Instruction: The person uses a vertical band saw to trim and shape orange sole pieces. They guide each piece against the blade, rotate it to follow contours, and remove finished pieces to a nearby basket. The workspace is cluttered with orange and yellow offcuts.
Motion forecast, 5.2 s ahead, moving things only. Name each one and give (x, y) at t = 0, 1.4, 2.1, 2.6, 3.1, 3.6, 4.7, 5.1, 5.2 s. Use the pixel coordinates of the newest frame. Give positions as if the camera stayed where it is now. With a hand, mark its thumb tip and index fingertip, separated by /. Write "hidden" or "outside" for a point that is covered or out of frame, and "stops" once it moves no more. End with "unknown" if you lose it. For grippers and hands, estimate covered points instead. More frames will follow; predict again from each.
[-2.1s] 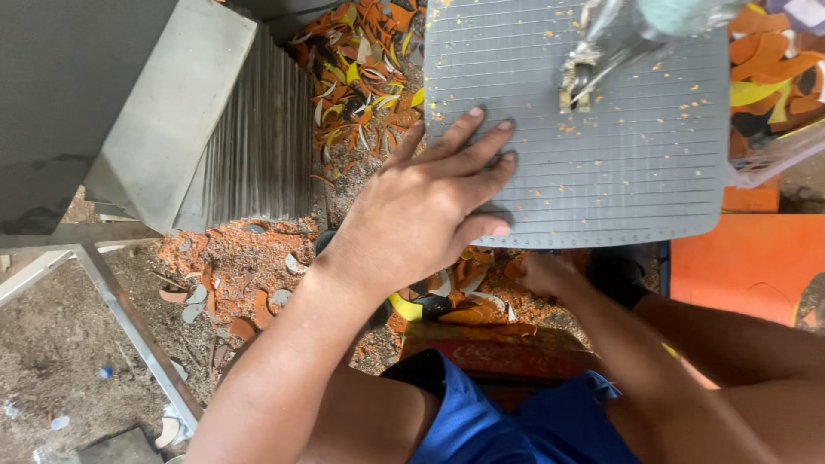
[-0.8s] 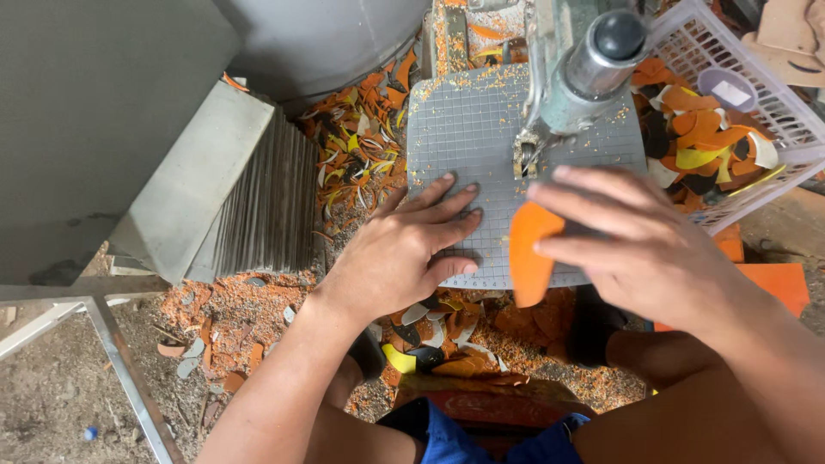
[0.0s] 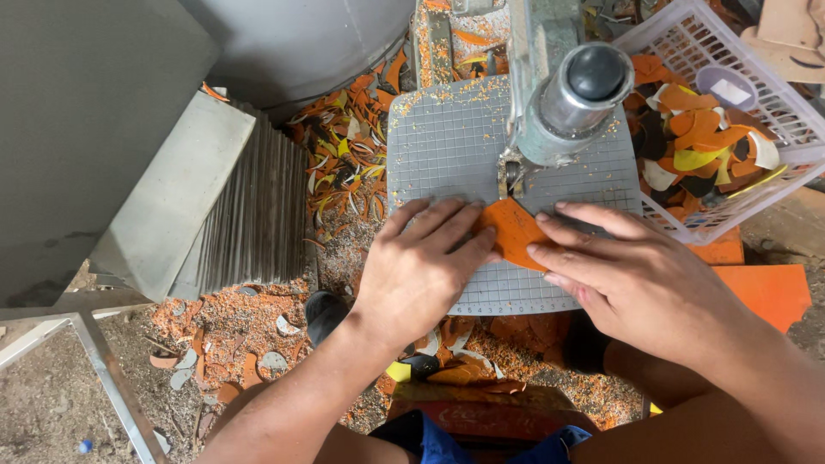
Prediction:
curved orange sole piece: (514, 233) (511, 229) (504, 221) (496, 213) (486, 202) (478, 186) (484, 179) (487, 173) (487, 170)
left hand: (490, 260)/(484, 231) (483, 242)/(479, 217) (477, 229)/(476, 196) (474, 216)/(469, 182) (468, 202)/(460, 171) (462, 190)/(455, 160) (507, 236)/(471, 195) (504, 232)/(474, 185) (502, 231)/(475, 185)
right hand: (569, 283)/(541, 253) (561, 284)/(536, 250) (544, 277)/(525, 243) (533, 268)/(521, 234) (512, 254)/(510, 223) (507, 248)/(503, 217) (532, 223)/(539, 176) (529, 218)/(539, 173) (529, 217)/(539, 177)

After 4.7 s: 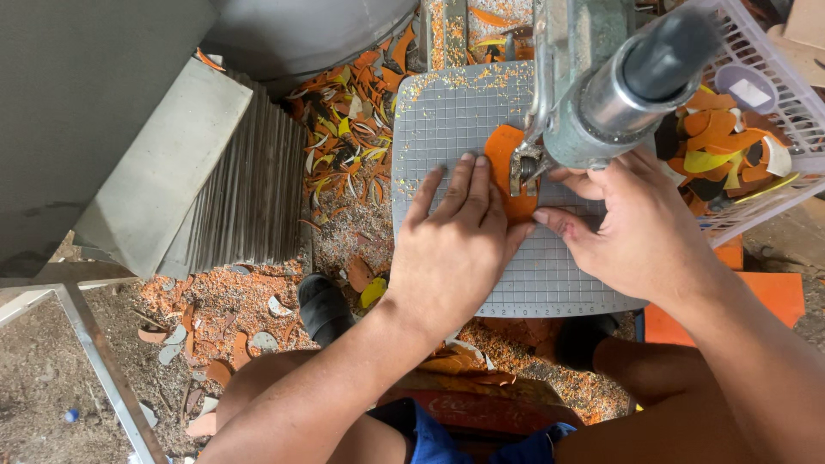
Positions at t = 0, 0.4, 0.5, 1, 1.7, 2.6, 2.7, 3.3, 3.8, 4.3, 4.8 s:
curved orange sole piece: (508, 171) (512, 164) (512, 162) (516, 150) (519, 139) (514, 122) (514, 116) (718, 141) stops
orange sole piece: hidden hidden hidden hidden hidden hidden hidden hidden hidden (493, 332) (520, 356)
left hand: (522, 231)/(488, 187) (519, 227)/(492, 177) (517, 226)/(492, 177) (513, 219)/(495, 178) (507, 210)/(499, 161) (478, 133)/(478, 85) (469, 141)/(467, 99) (447, 236)/(442, 179) stops
right hand: (548, 220)/(560, 172) (546, 214)/(560, 169) (545, 213)/(559, 173) (550, 208)/(564, 188) (552, 205)/(560, 186) (592, 156)/(593, 134) (608, 132)/(617, 103) (599, 271)/(605, 268) (487, 308)/(490, 296) (495, 326)/(485, 311) (575, 378)/(555, 364)

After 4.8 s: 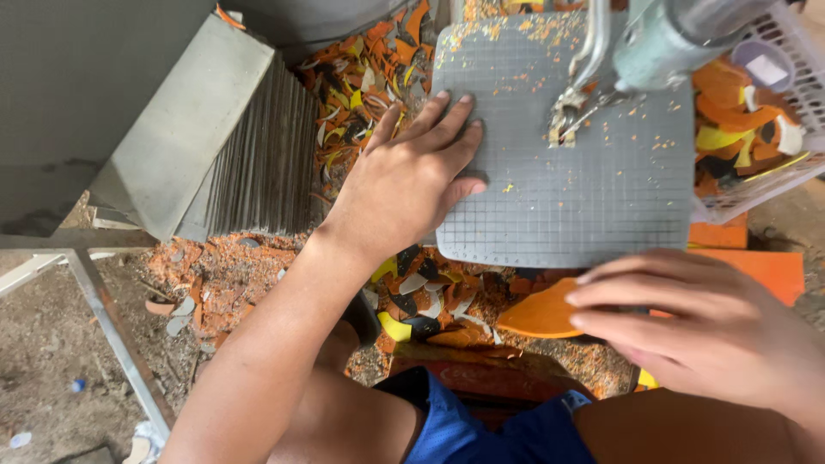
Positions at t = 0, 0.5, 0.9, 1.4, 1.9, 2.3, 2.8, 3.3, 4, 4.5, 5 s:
orange sole piece: (545, 312) (571, 222) (570, 202) (576, 187) (573, 182) (572, 179) (564, 174) (562, 168) (561, 162) (559, 160) (559, 155)
left hand: (478, 192)/(474, 129) (477, 183)/(473, 122) (551, 274)/(535, 208) (563, 290)/(544, 193) (565, 296)/(544, 186) (569, 294)/(541, 184) (561, 277)/(532, 179) (556, 263)/(531, 166) (549, 244)/(528, 149) (577, 217)/(525, 173) (557, 204)/(520, 167)
right hand: (601, 333)/(584, 317) (618, 284)/(614, 238) (595, 263)/(601, 218) (609, 246)/(606, 196) (620, 235)/(602, 191) (616, 235)/(600, 193) (587, 231)/(582, 189) (583, 226)/(582, 184) (568, 217)/(574, 176) (624, 184)/(599, 165) (599, 193)/(597, 162)

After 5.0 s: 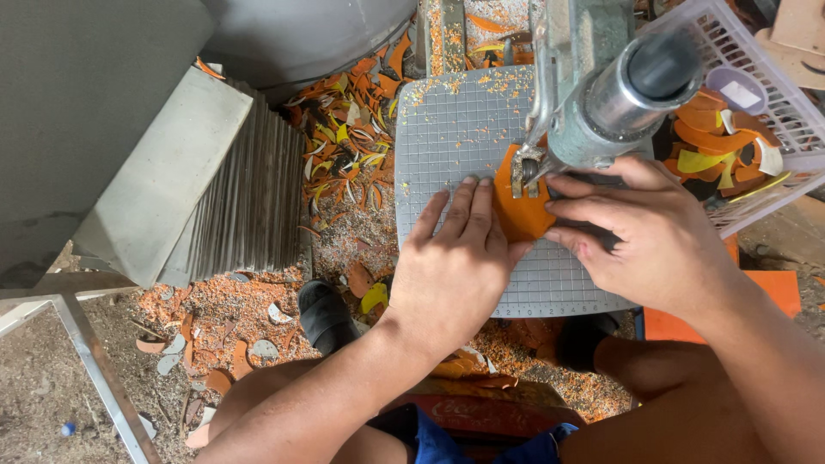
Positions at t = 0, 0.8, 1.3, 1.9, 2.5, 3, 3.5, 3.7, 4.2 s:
orange sole piece: (522, 201) (519, 192) (516, 187) (515, 181) (514, 173) (511, 166) (510, 159) (511, 156) (496, 108)
left hand: (521, 250)/(485, 214) (513, 237)/(485, 193) (510, 233)/(484, 190) (503, 222)/(482, 187) (498, 213)/(485, 166) (501, 206)/(488, 158) (500, 198)/(490, 147) (500, 193)/(496, 139) (473, 154)/(484, 129)
right hand: (563, 236)/(558, 208) (554, 229)/(557, 201) (550, 224)/(553, 200) (571, 211)/(560, 191) (563, 211)/(557, 189) (569, 205)/(557, 184) (565, 199)/(557, 187) (563, 200)/(556, 188) (559, 189)/(567, 181)

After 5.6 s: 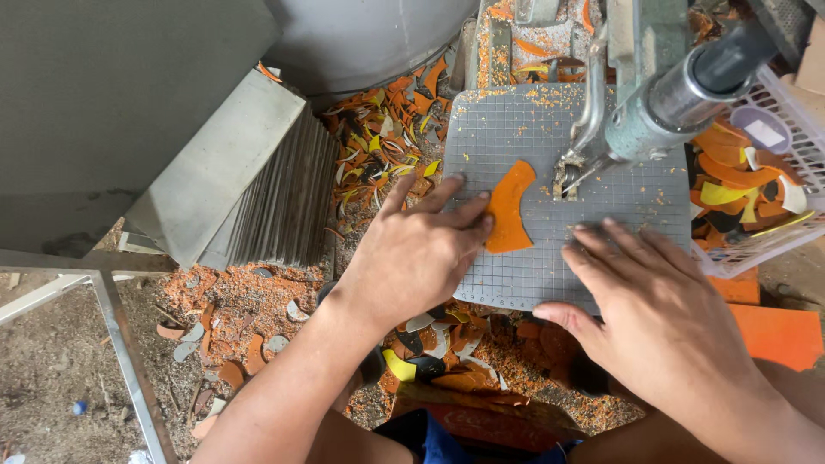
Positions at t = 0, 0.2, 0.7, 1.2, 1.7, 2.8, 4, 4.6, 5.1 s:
orange sole piece: (507, 208) (513, 218) (509, 231) (521, 235) (775, 186) hidden hidden hidden hidden
orange sole piece: hidden hidden hidden hidden hidden (537, 389) (578, 236) (579, 232) (575, 228)
left hand: (475, 254)/(485, 230) (482, 263)/(488, 239) (499, 281)/(484, 250) (494, 286)/(487, 258) (504, 289)/(491, 274) (511, 268)/(523, 240) (562, 316)/(548, 250) (567, 314)/(549, 247) (570, 313)/(544, 240)
right hand: (545, 309)/(579, 239) (536, 293)/(556, 251) (539, 277)/(544, 242) (560, 271)/(561, 237) (734, 337)/(725, 311) (565, 387)/(540, 362) (599, 292)/(610, 246) (602, 293)/(609, 249) (594, 289)/(598, 249)

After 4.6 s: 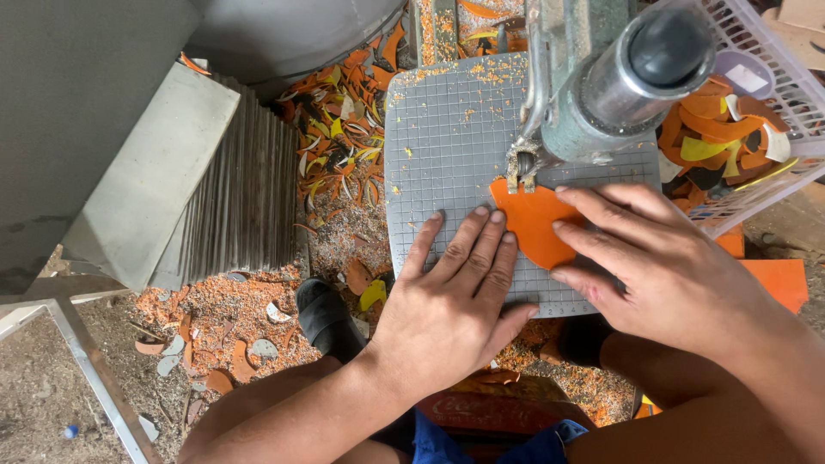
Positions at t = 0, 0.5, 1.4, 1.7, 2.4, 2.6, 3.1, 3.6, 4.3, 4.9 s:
orange sole piece: (535, 222) (531, 218) (521, 206) (518, 203) (516, 202) (515, 198) (514, 192) (513, 184) (511, 177) (508, 172)
left hand: (527, 312)/(503, 242) (530, 311)/(498, 236) (517, 292)/(484, 204) (513, 287)/(481, 196) (519, 260)/(480, 203) (517, 248)/(482, 206) (511, 240)/(484, 200) (501, 226)/(481, 185) (495, 212)/(484, 170) (493, 204)/(486, 159)
right hand: (566, 284)/(568, 237) (557, 280)/(557, 238) (522, 269)/(536, 224) (518, 265)/(532, 218) (581, 222)/(562, 201) (583, 217)/(558, 200) (581, 208)/(562, 197) (569, 205)/(560, 191) (575, 196)/(554, 186) (572, 195)/(555, 182)

